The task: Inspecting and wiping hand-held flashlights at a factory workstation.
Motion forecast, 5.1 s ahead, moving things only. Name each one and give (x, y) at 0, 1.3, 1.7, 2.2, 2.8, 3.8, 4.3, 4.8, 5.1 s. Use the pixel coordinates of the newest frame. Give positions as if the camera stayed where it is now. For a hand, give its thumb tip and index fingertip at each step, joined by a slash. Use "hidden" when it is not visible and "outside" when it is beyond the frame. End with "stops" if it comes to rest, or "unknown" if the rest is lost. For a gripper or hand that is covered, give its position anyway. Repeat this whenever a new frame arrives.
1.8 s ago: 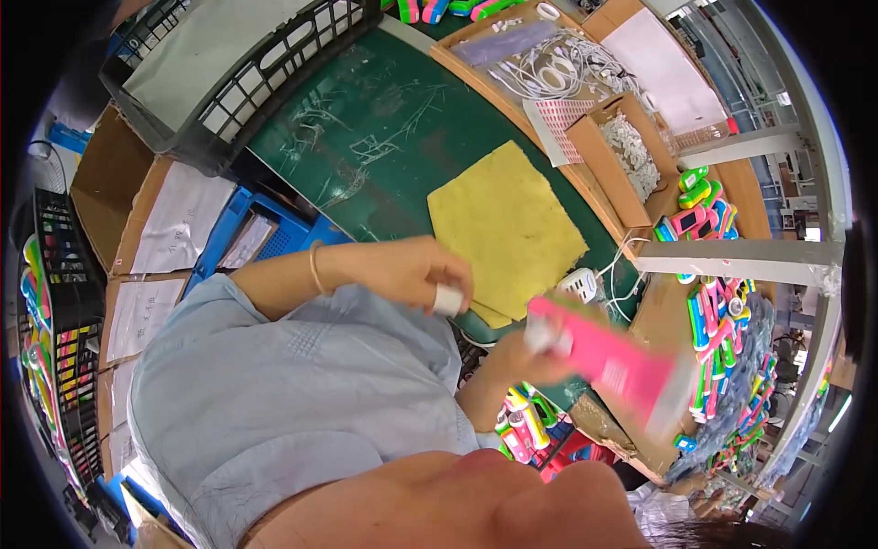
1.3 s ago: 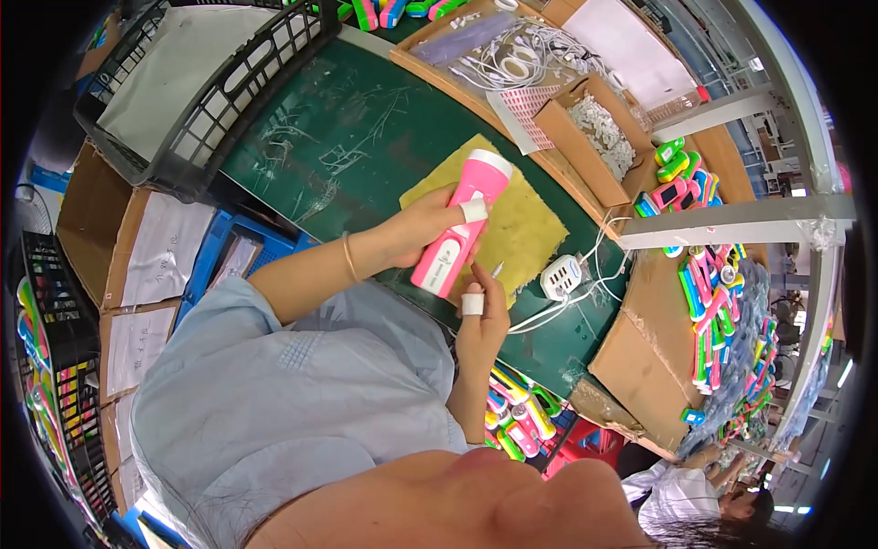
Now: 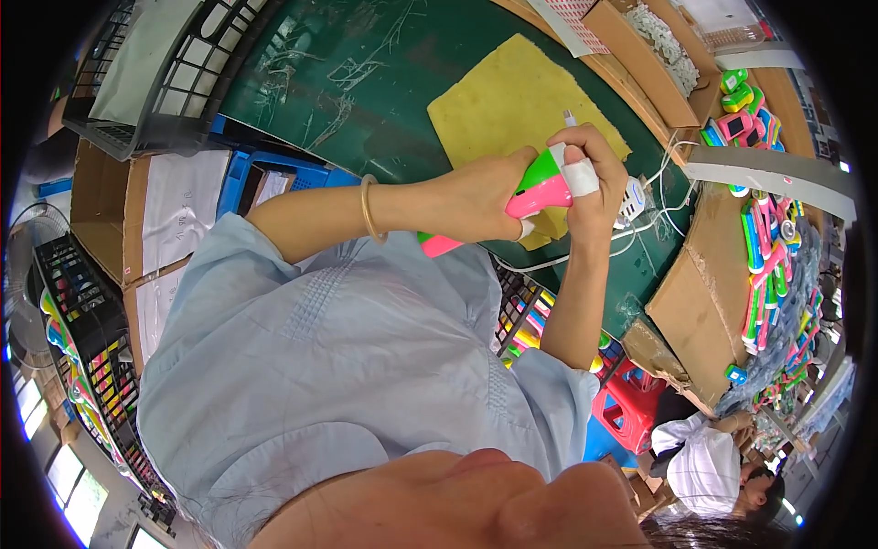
pink and green flashlight: (519, 196) (505, 203) (521, 152) (533, 142) (529, 178) (513, 235) (529, 226) (523, 226) (525, 216)
white USB charging cable: (538, 266) (534, 264) (583, 257) (515, 266) (591, 246) (635, 222) stops
left hand: (529, 233)/(531, 181) (499, 234)/(507, 187) (564, 121)/(562, 137) (555, 159)/(563, 131) (527, 215)/(566, 150) (497, 279)/(536, 225) (506, 276)/(539, 223) (506, 273)/(528, 252) (503, 238)/(537, 242)
right hand: (558, 149)/(560, 148) (542, 161)/(535, 160) (531, 187)/(534, 173) (560, 199)/(567, 169) (539, 200)/(540, 180) (445, 268)/(500, 181) (456, 249)/(550, 174) (451, 255)/(543, 170) (465, 233)/(587, 188)

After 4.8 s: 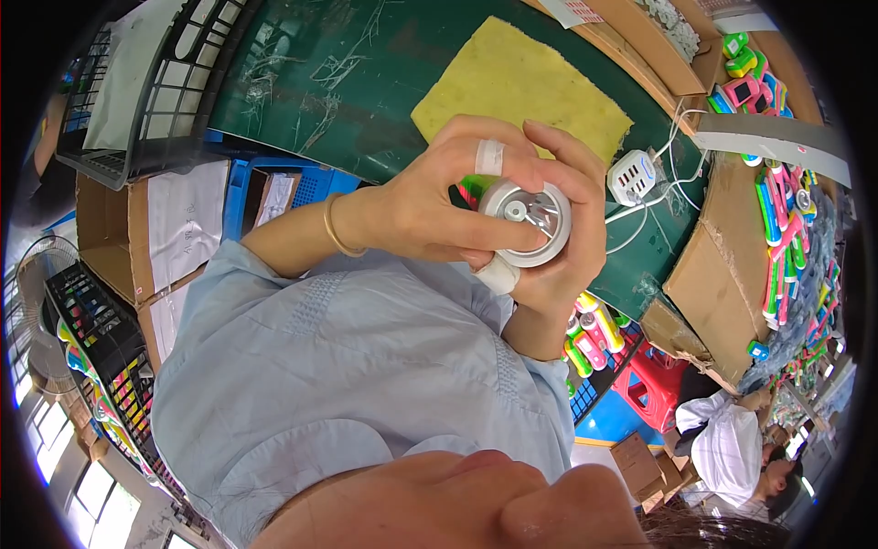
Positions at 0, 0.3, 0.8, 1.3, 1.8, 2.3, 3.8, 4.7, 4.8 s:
pink and green flashlight: (519, 215) (520, 204) (519, 205) (517, 203) (520, 210) (523, 211) (535, 147) (490, 142) (482, 140)
white USB charging cable: (621, 215) (621, 215) (621, 215) (621, 215) (621, 215) (621, 215) (621, 215) (522, 260) (522, 263)
left hand: (504, 266)/(526, 242) (501, 228)/(535, 231) (514, 244)/(537, 188) (507, 243)/(534, 213) (514, 252)/(539, 185) (512, 251)/(541, 195) (491, 172)/(506, 133) (518, 78)/(551, 115) (505, 71)/(553, 119)
right hand: (444, 252)/(534, 153) (459, 227)/(583, 169) (465, 236)/(580, 176) (462, 241)/(575, 177) (480, 261)/(577, 174) (478, 244)/(580, 182) (560, 111)/(552, 104) (556, 170)/(552, 163) (558, 180)/(551, 173)

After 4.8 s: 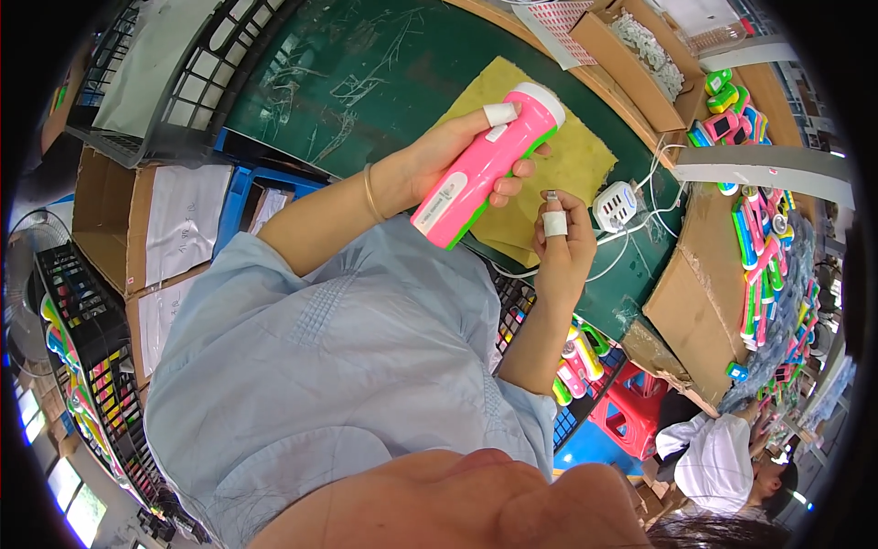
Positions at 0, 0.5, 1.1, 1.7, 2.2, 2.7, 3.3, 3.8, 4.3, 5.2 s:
pink and green flashlight: (487, 165) (509, 129) (516, 134) (507, 147) (501, 165) (506, 170) (508, 139) (498, 149) (500, 161) (733, 364)
white USB charging cable: (519, 276) (514, 273) (503, 266) (550, 263) (504, 271) (513, 270) (509, 271) (581, 249) (572, 257) (558, 268)
left hand: (513, 105)/(551, 150) (539, 97)/(534, 105) (533, 100)/(545, 94) (513, 155)/(546, 118) (524, 185)/(511, 129) (522, 205)/(519, 130) (518, 165)/(495, 104) (496, 99)/(531, 92) (494, 86)/(545, 113) outside
right hand: (551, 206)/(544, 200) (550, 204)/(551, 201) (493, 235)/(494, 213) (457, 196)/(500, 173) (528, 217)/(515, 221) (538, 192)/(531, 207) (559, 210)/(556, 190) (488, 190)/(540, 172) (494, 193)/(495, 178) (664, 250)/(671, 237)

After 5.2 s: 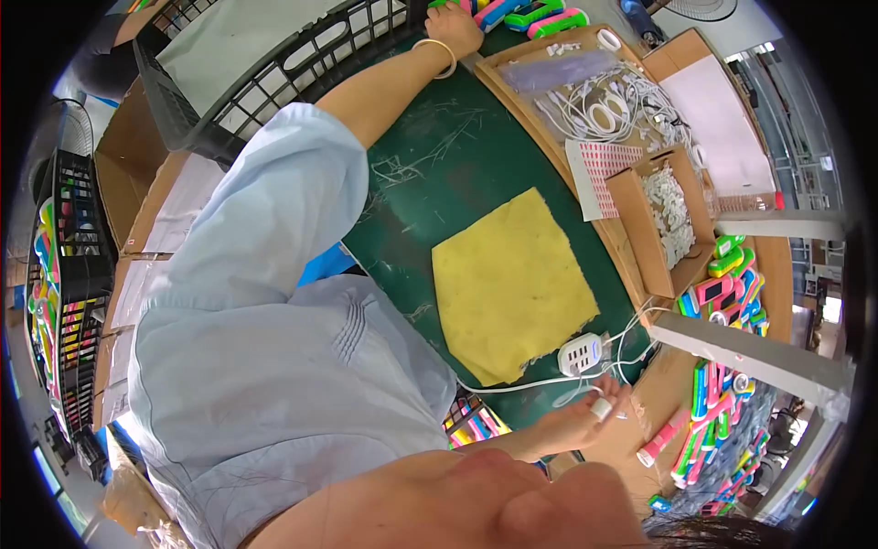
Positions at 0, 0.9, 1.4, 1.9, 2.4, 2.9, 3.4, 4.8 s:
pink and green flashlight: (453, 8) (550, 332) (563, 289) (493, 300) (535, 256) (521, 270) (497, 270) (491, 269)
white USB charging cable: (514, 387) (467, 380) (497, 397) (469, 374) (482, 381) (475, 382) (521, 367) (471, 384)
left hand: (480, 24)/outside (483, 343)/(514, 298) (504, 285)/(560, 245) (539, 288)/(545, 291) (565, 263)/(564, 204) (558, 240)/(559, 258) (502, 197)/(551, 240) (498, 308)/(520, 218)
right hand: (613, 399)/(625, 386) (527, 341)/(563, 304) (592, 324)/(634, 303) (527, 347)/(546, 327) (528, 351)/(537, 336) (528, 318)/(535, 314) (433, 354)/(439, 340) (519, 327)/(508, 333)

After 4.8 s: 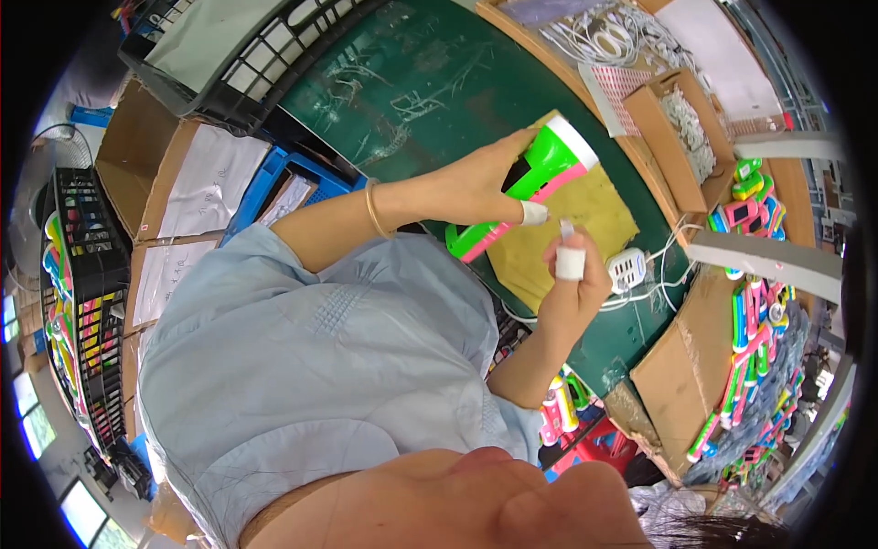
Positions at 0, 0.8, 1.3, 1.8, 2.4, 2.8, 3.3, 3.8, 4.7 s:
pink and green flashlight: (528, 185) (537, 193) (485, 153) (512, 173) (463, 179) (503, 127) (477, 208) (519, 253) (479, 243)
yellow cloth: (562, 213) (562, 213) (562, 213) (539, 244) (499, 391) (523, 248) (533, 216) stops
white USB charging cable: (519, 317) (581, 312) (521, 316) (545, 314) (561, 312) (572, 311) (586, 309) stops
left hand: (542, 222)/(549, 134) (547, 231)/(541, 162) (518, 163)/(499, 123) (536, 194)/(519, 155) (458, 249)/(510, 216) (550, 124)/(548, 115) (499, 231)/(502, 196) (510, 293)/(518, 229) (458, 302)/(462, 295)
right hand: (566, 241)/(554, 251) (556, 212)/(552, 214) (577, 274)/(578, 270) (607, 214)/(616, 209) (690, 276)/(703, 271) (612, 176)/(625, 175) (521, 263)/(537, 245) (543, 227)/(568, 210) (553, 231)/(541, 217)

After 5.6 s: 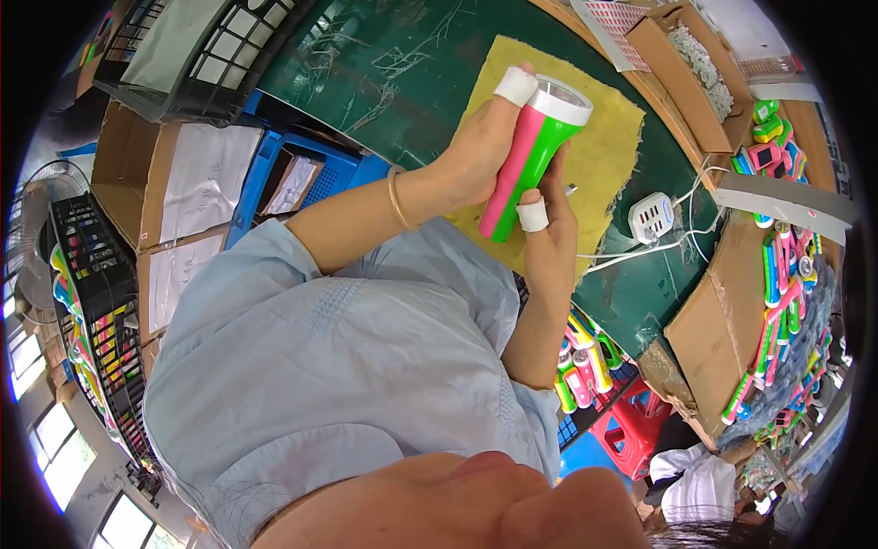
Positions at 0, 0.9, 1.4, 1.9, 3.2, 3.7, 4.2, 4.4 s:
pink and green flashlight: (532, 154) (736, 399) stops
blue and pink flashlight: hidden outside outside (576, 152) (578, 95) (566, 118) (547, 255) (542, 212)
white USB charging cable: (601, 258) (607, 268) (642, 253) (625, 254) (653, 257) (636, 254) (616, 258) (609, 263)
left hand: (511, 66)/(570, 126) outside outside (537, 166)/(553, 125) (613, 86)/(602, 73) (592, 104)/(600, 104) (532, 269)/(578, 225) (526, 239)/(571, 172)
right hand: (527, 185)/(528, 161) (721, 302)/(725, 292) (595, 202)/(585, 186) (566, 163)/(570, 161) (593, 189)/(597, 187) (524, 230)/(537, 197) (510, 191)/(521, 181) (532, 219)/(549, 188)

